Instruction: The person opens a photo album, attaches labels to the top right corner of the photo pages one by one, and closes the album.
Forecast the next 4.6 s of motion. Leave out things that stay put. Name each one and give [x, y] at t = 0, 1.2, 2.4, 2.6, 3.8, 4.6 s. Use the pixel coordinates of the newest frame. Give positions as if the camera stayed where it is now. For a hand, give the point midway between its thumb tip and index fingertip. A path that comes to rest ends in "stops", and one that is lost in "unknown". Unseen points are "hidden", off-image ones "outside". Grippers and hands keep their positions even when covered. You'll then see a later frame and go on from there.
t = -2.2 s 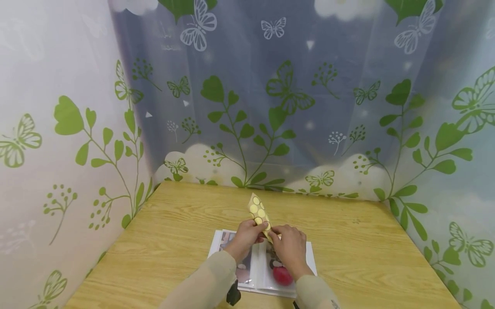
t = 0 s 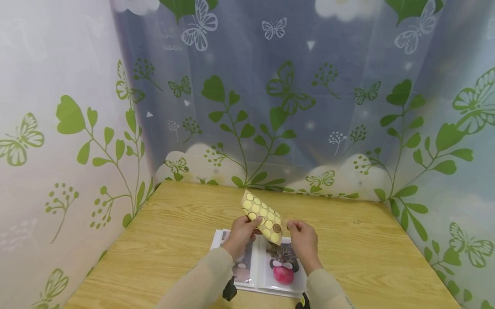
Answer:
yellow sticker sheet: [262, 216] [234, 213] [232, 218] stops
round brown label sticker: [287, 225] [304, 234] [300, 238] [300, 239] [294, 238] hidden
left hand: [261, 215] [232, 212] [254, 229] [261, 240] [272, 260] [272, 260]
right hand: [287, 220] [303, 228] [302, 233] [301, 234] [294, 233] [289, 242]

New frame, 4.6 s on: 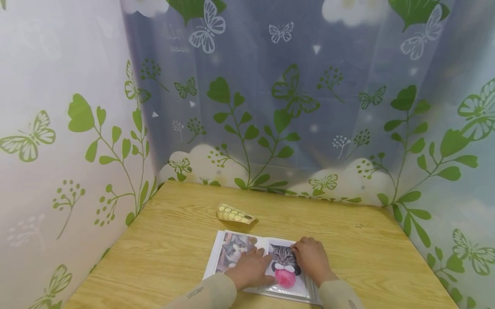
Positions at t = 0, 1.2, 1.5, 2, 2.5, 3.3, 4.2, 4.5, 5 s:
right hand: [291, 244] [287, 247] [283, 246] [281, 247] [280, 254] [288, 252] [283, 247] [284, 248] [289, 248]

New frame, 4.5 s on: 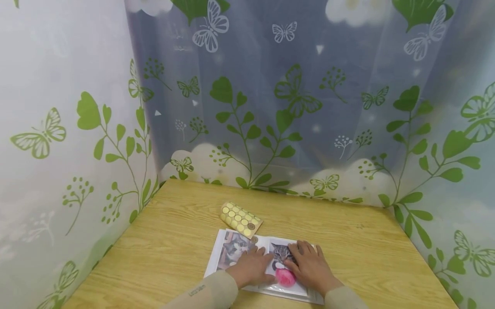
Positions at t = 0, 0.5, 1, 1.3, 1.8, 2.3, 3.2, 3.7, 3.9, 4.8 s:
left hand: [274, 261] [274, 261] [276, 264] [282, 269] [284, 272] [279, 271] [247, 245] [229, 252] [225, 257] [218, 226]
right hand: [285, 248] [290, 247] [299, 246] [302, 247] [302, 250] [300, 250] [298, 252] unknown

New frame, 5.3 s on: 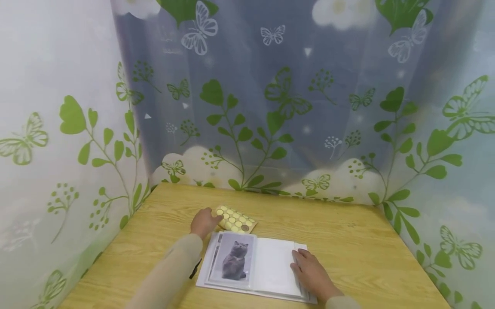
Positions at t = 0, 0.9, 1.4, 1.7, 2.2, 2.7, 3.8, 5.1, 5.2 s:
yellow sticker sheet: [235, 220] [238, 219] [229, 206] [241, 209] [257, 213] [259, 222] [264, 221] stops
left hand: [218, 210] [225, 211] [228, 194] [237, 195] [250, 201] [253, 207] [253, 208] [262, 220] [260, 218]
right hand: [291, 252] [290, 249] [283, 242] [282, 234] [281, 230] [277, 229] [277, 226] stops

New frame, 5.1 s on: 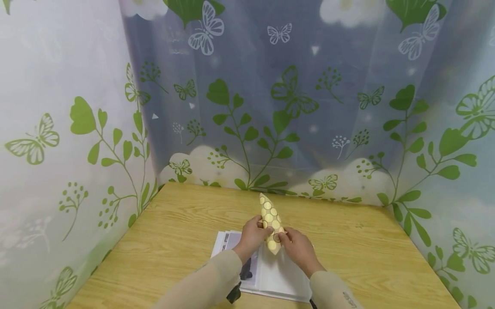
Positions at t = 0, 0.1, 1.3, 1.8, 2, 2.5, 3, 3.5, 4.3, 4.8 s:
yellow sticker sheet: [271, 223] [272, 221] [272, 216] [268, 216] [270, 215] [269, 217] [270, 219] [251, 212] [242, 205] [242, 205]
round brown label sticker: [277, 238] [277, 238] hidden hidden hidden hidden [277, 231] [286, 229] [283, 233] [278, 235]
left hand: [268, 220] [267, 218] [267, 218] [268, 217] [269, 218] [271, 220] [268, 217] [247, 209] [240, 213] [249, 236]

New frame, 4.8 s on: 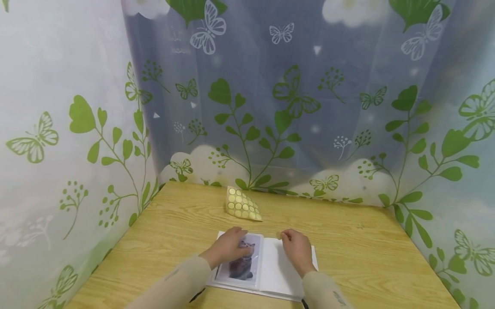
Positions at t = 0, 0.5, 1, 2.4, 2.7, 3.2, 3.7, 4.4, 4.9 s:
round brown label sticker: [279, 235] [272, 235] [259, 235] [253, 242] stops
left hand: [250, 236] [241, 256] stops
right hand: [280, 231] [272, 230] [259, 230] [252, 244] [252, 244] [251, 241] [245, 242] [250, 244] [267, 243]

